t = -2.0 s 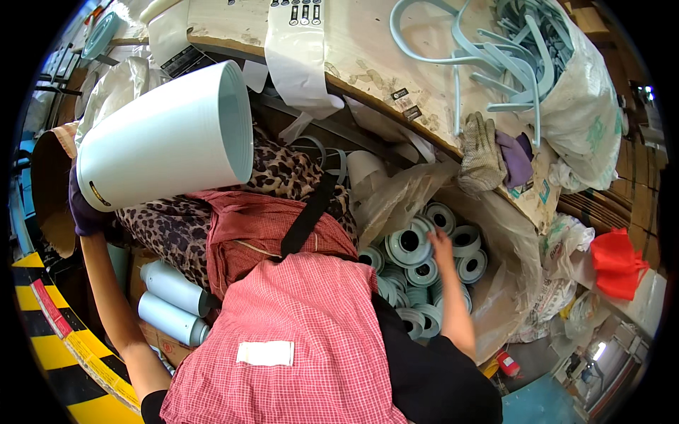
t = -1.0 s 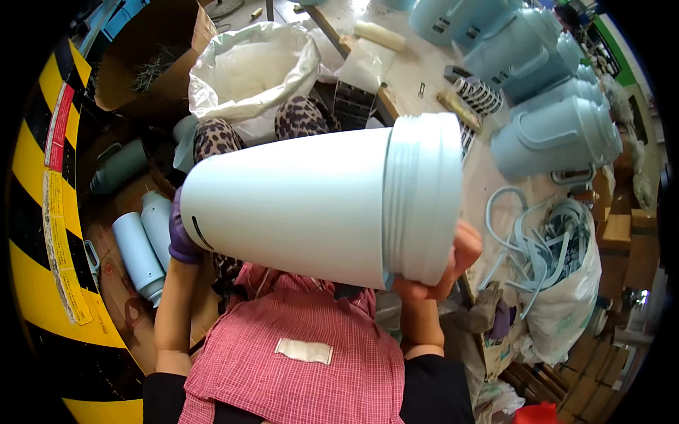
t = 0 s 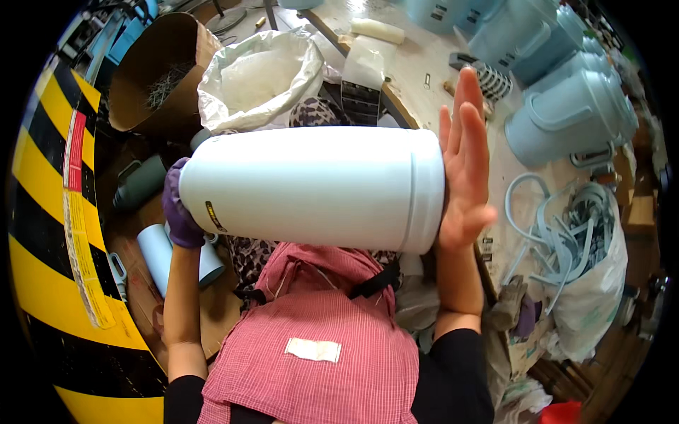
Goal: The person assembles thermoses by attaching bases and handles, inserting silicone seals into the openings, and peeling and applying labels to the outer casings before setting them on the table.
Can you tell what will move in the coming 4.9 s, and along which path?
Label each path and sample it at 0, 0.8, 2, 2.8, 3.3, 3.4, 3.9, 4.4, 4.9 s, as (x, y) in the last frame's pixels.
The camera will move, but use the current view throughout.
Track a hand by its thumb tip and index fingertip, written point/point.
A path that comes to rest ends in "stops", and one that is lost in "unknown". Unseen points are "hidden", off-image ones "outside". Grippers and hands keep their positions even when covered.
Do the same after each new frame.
light blue thermos casing: (308, 188) (229, 200) (179, 272) (163, 264) (257, 105) (341, 86) (576, 181) (582, 152) (582, 152)
round light blue thermos base: (426, 191) hidden hidden hidden (278, 245) (293, 225) (519, 191) hidden hidden
light blue carrying handle: hidden (516, 105) (194, 148) (179, 144) (247, 219) (300, 194) hidden hidden hidden
light blue thermos casing: (206, 263) (206, 263) (206, 263) (206, 263) (206, 263) (206, 263) (206, 263) (206, 263) (180, 219)
left hand: (180, 184)/(189, 169) (209, 245)/(165, 220) (220, 248)/(217, 225) (198, 255)/(208, 199) (147, 149)/(138, 115) (205, 154)/(208, 135) (223, 189)/(227, 172) (194, 282)/(199, 281) (172, 281)/(179, 261)
right hand: (502, 236)/(474, 103) (554, 156)/(575, 138) (316, 169)/(342, 107) (333, 172)/(327, 120) (292, 116)/(279, 118) (379, 118)/(364, 115) (557, 196)/(569, 207) (497, 152)/(513, 145) (265, 146)/(255, 129)

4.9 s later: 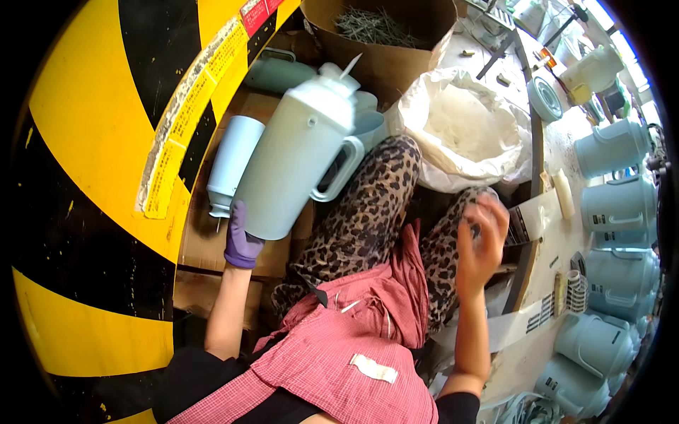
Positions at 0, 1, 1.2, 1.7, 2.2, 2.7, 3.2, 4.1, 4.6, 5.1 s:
light blue thermos casing: (297, 154) (445, 188) outside (391, 92) (446, 213) (455, 224) (451, 231) (443, 234) (429, 196) (404, 223)
translucent silicone seal ring: hidden hidden hidden hidden (462, 130) (513, 178) (469, 211) (456, 226) hidden hidden
left hand: (242, 200)/(262, 187) (496, 175)/(509, 55) outside (287, 109)/(268, 50) (437, 263)/(424, 216) (453, 208)/(463, 180) (464, 259)/(454, 209) (448, 260)/(445, 225) (414, 186)/(416, 140) (454, 139)/(451, 138)
right hand: (469, 225)/(477, 207) (512, 181)/(529, 148) (556, 86)/(557, 56) (477, 120)/(479, 113) (467, 125)/(466, 121) (486, 200)/(491, 175) (473, 217)/(470, 201) (459, 246)/(460, 242) (512, 251)/(511, 246) (521, 232)/(529, 229)

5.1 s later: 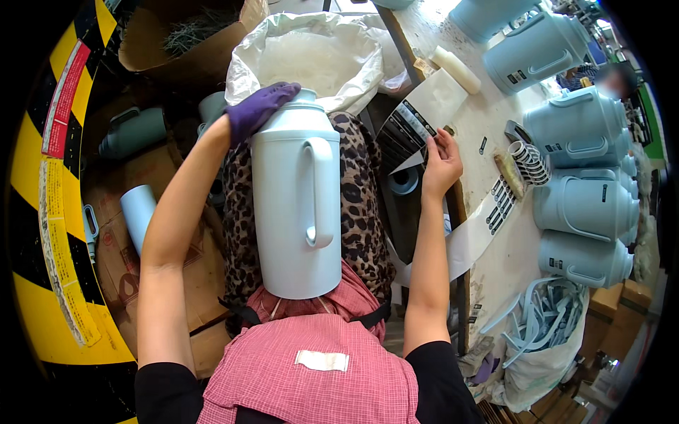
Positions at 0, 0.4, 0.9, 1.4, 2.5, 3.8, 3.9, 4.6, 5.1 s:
black rectangular label: (433, 136) (429, 133) (429, 131) (398, 169) (314, 258) hidden hidden hidden hidden
narrow black brand label: hidden hidden hidden hidden hidden (467, 230) (467, 230) (306, 157) (303, 153)
left hand: (291, 93)/(295, 91) (254, 164)/(253, 142) (233, 218)/(236, 203) (241, 237)/(241, 221) (300, 271)/(310, 264) (317, 75)/(307, 64) (318, 73)/(312, 59) (283, 153)/(277, 156) (284, 145)/(274, 151)
right hand: (430, 138)/(438, 130) (436, 134)/(440, 128) (438, 130)/(442, 125) (421, 172)/(423, 168) (345, 232)/(366, 208) (453, 239)/(460, 235) (441, 242)/(450, 236) (320, 159)/(323, 155) (316, 152)/(321, 152)

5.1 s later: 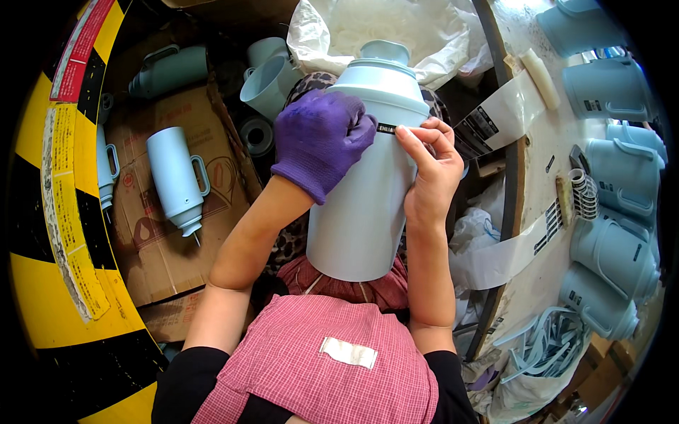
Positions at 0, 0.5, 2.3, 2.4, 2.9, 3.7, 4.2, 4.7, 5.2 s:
light blue thermos casing: (366, 170) (372, 179) (337, 171) (348, 172) (411, 265) (400, 328) (358, 282) outside (410, 415)
narrow black brand label: (386, 128) (379, 129) (222, 139) (234, 137) (319, 216) hidden hidden hidden hidden
round light blue thermos base: hidden hidden (361, 327) (364, 329) (511, 362) (438, 320) (416, 281) hidden hidden
light blue carrying handle: hidden hidden hidden hidden hidden hidden (544, 351) (602, 329) (446, 149)
left hand: (367, 114)/(351, 118) (365, 109)/(358, 67) (257, 52)/(296, 39) (279, 88)/(301, 59) (342, 177)/(360, 163) (191, 399)/(194, 362) (193, 335)/(89, 80) (377, 374)/outside outside/(178, 294)
right hand: (402, 132)/(406, 132) (403, 141)/(426, 108) (373, 326)/(378, 329) (381, 337)/(384, 337) (456, 401)/(487, 383) (514, 308)/(519, 297) (542, 363)/(557, 365) (530, 323)/(565, 345) (485, 253)/(505, 202)

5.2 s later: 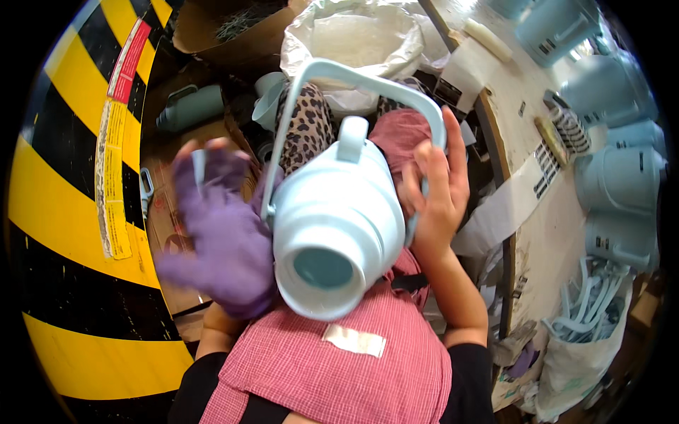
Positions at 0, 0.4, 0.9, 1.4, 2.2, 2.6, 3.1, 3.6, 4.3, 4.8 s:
light blue thermos casing: (337, 228) (252, 251) (249, 246) (388, 81) (627, 192) (627, 137) stops
black rectangular label: hidden hidden hidden hidden (592, 198) (605, 153) stops
round light blue thermos base: hidden hidden hidden (364, 246) (578, 189) hidden hidden hidden hidden hidden
light blue carrying handle: (366, 81) (360, 110) (361, 113) (386, 173) hidden hidden hidden hidden hidden hidden
light blue thermos casing: (267, 108) (267, 108) (267, 108) (263, 114) (259, 120) (217, 156) (356, 161) (281, 150) (302, 194) (305, 180)
thin plastic sprue: hidden hidden hidden hidden hidden hidden (472, 65) (315, 141) (341, 159) (338, 167)
left hand: (153, 264)/(189, 145) (313, 201)/(315, 191) (303, 200)/(325, 168) (280, 69)/(289, 36) (263, 136)/(257, 137) (193, 200)/(192, 194) (299, 189)/(307, 168) (296, 160)/(311, 16) (327, 211)/(352, 56) (323, 195)/(357, 63)
right hand: (435, 151)/(443, 112) (455, 191)/(461, 146) (460, 206)/(465, 155) (441, 74)/(414, 65) (597, 198)/(608, 199) (570, 136)/(581, 124) (459, 179)/outside (333, 156)/(298, 98) (324, 203)/(311, 150) (321, 185)/(337, 148)

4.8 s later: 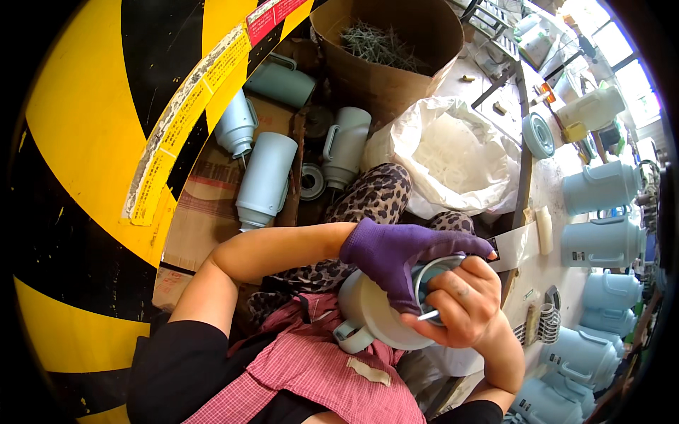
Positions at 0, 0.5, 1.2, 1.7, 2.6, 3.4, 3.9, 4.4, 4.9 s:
light blue thermos casing: (395, 302) (389, 303) (403, 285) (421, 4) (429, 252) (426, 261) (432, 265) (428, 274) (429, 275)
thin plastic sprue: (429, 315) (429, 295) (438, 300) hidden hidden hidden hidden hidden hidden
translucent silicone seal ring: hidden hidden hidden hidden (491, 193) (446, 240) (448, 246) (443, 262) (445, 261)
left hand: (404, 325)/(488, 247) (402, 319)/(482, 237) (420, 308)/(501, 206) (415, 31)/(414, 5) (415, 305)/(457, 244) (429, 286)/(422, 245) (431, 294)/(427, 246) (423, 293)/(419, 264) (424, 289)/(421, 264)
right hand: (405, 315)/(438, 303) (399, 311)/(431, 294) (415, 309)/(454, 271) (499, 202)/(498, 193) (503, 205)/(500, 188) (445, 260)/(452, 242) (441, 293)/(444, 281) (440, 289)/(445, 286) (436, 292)/(440, 289)

